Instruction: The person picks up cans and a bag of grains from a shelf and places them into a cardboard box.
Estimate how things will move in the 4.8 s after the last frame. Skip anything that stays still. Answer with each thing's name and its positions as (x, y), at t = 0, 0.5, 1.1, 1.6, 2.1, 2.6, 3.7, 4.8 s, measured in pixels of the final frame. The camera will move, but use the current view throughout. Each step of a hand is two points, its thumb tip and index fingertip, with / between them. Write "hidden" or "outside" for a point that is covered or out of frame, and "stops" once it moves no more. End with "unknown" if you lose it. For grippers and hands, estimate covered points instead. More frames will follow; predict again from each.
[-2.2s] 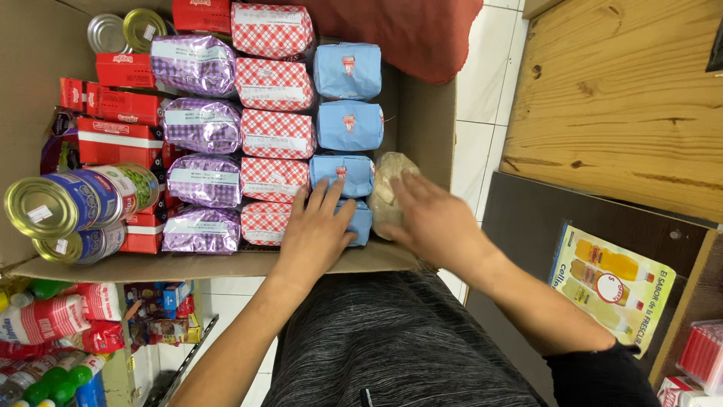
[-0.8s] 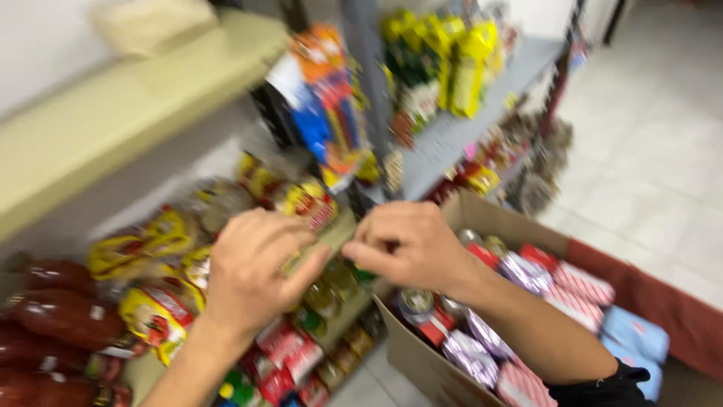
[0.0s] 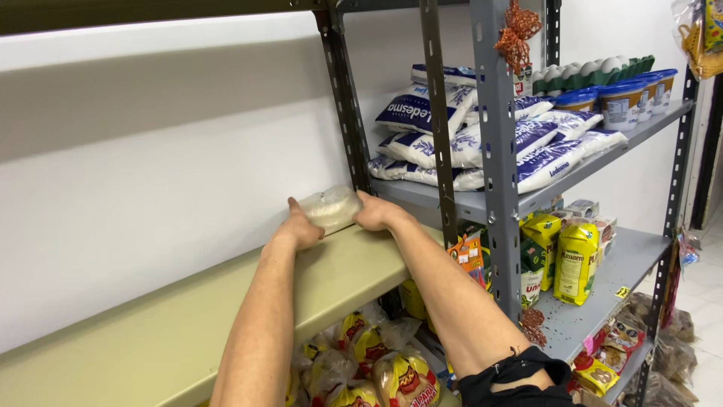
knotted clear plastic bag of white grains: (329, 210) (330, 227) (322, 237) (494, 331) outside outside outside outside
left hand: (327, 236)/(290, 199) (303, 200)/(283, 208) (299, 208)/(283, 223) (448, 320)/(454, 300) outside outside outside outside
right hand: (352, 217)/(360, 191) (357, 196)/(357, 196) (324, 206)/(340, 210) (540, 275)/(523, 274) outside outside outside outside

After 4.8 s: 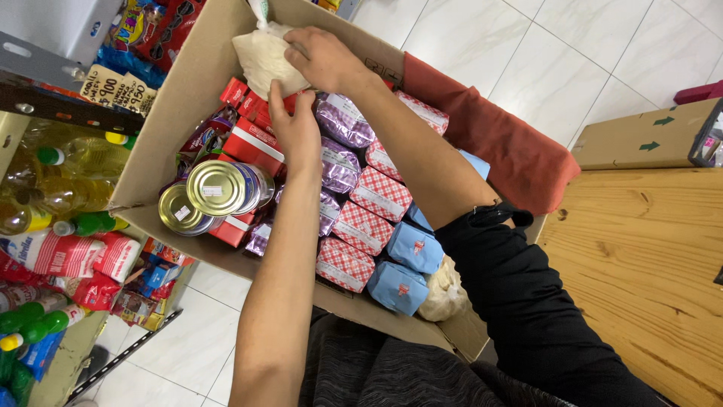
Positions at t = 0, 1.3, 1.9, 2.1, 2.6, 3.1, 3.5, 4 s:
knotted clear plastic bag of white grains: (269, 60) (285, 62) stops
left hand: (309, 94)/(275, 80) (359, 273)/(360, 247) (340, 274)/(354, 255) stops
right hand: (286, 49)/(286, 37) (398, 285)/(395, 266) (399, 299)/(391, 273) (400, 297)/(394, 277) (401, 285)/(386, 268) (399, 281)/(381, 272) (397, 279)/(378, 269) (392, 283)/(375, 266)

